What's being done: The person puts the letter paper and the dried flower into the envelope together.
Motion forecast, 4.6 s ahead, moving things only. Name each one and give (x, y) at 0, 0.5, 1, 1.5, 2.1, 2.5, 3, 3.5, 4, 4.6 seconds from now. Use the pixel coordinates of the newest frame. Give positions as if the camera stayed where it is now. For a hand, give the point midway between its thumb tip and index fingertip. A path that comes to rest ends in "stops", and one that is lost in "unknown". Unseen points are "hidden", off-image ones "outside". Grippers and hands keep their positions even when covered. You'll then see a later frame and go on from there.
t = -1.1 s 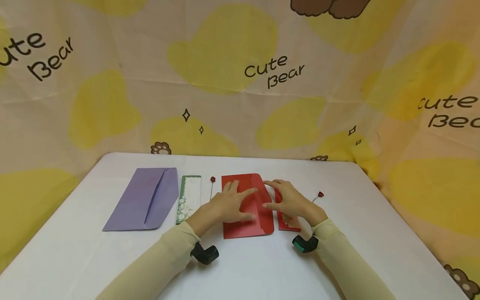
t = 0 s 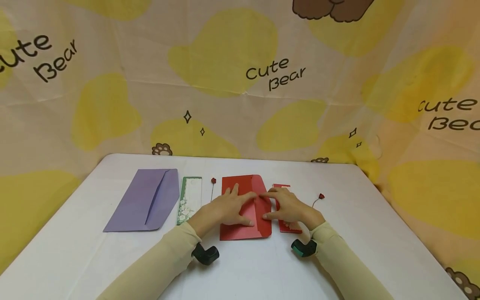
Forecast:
right hand: (258, 206) (259, 206) (259, 207) (259, 206) (270, 199) (279, 197) (283, 205) (284, 208) (285, 217) (285, 216)

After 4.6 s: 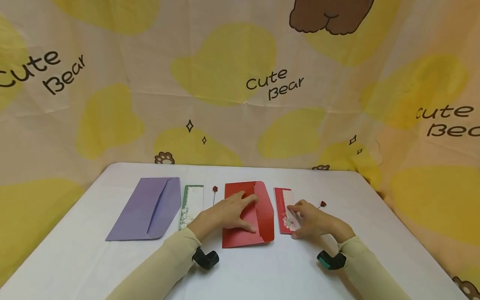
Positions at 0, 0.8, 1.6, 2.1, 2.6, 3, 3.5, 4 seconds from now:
red and white floral letter paper: (287, 211) (287, 199) (292, 198) (291, 201) (291, 193) (285, 193) (277, 202) (275, 205)
right hand: (286, 223) (288, 213) (293, 202) (292, 201) (293, 193) (288, 195) (280, 204) (278, 206)

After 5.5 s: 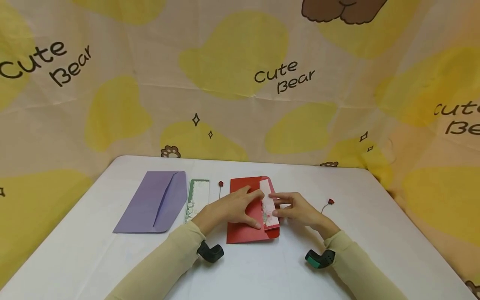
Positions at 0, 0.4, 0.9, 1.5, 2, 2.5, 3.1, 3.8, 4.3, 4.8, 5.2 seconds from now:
right hand: (268, 204) (266, 203) (262, 204) (258, 204) (255, 206) (253, 209) (252, 210) (253, 208) (254, 211) (262, 205) (280, 205)

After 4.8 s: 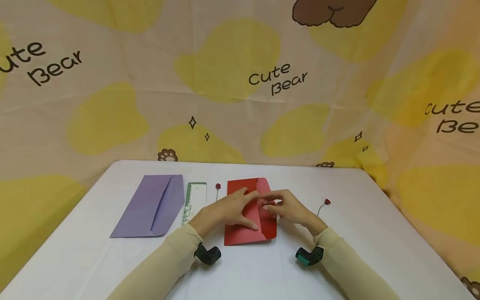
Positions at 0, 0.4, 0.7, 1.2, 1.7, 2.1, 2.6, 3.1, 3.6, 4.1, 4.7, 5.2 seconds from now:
right hand: (259, 204) (277, 203) (291, 200) (308, 196) (317, 201) (319, 207) (318, 215) (318, 212) (320, 210) stops

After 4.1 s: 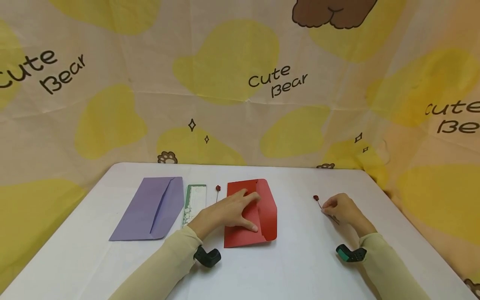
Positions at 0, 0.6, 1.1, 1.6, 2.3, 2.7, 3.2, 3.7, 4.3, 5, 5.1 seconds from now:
dried red flower: (322, 208) (321, 210) (322, 207) (321, 201) (314, 198) (298, 197) (276, 184) (269, 191) (266, 195) stops
right hand: (322, 212) (322, 212) (322, 210) (317, 203) (308, 200) (293, 198) (271, 185) (264, 191) (263, 195) stops

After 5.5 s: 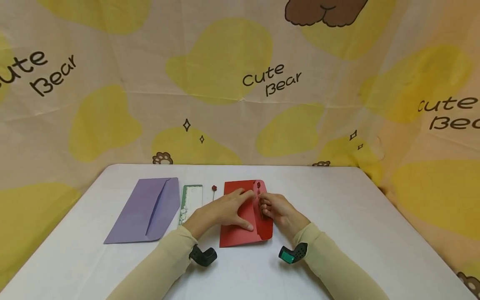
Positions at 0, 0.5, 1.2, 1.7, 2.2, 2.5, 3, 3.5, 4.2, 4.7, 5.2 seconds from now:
right hand: (256, 197) (255, 199) (254, 201) (254, 202) (254, 203) (253, 204) (250, 204) (253, 200) (257, 193) (262, 187) (263, 186)

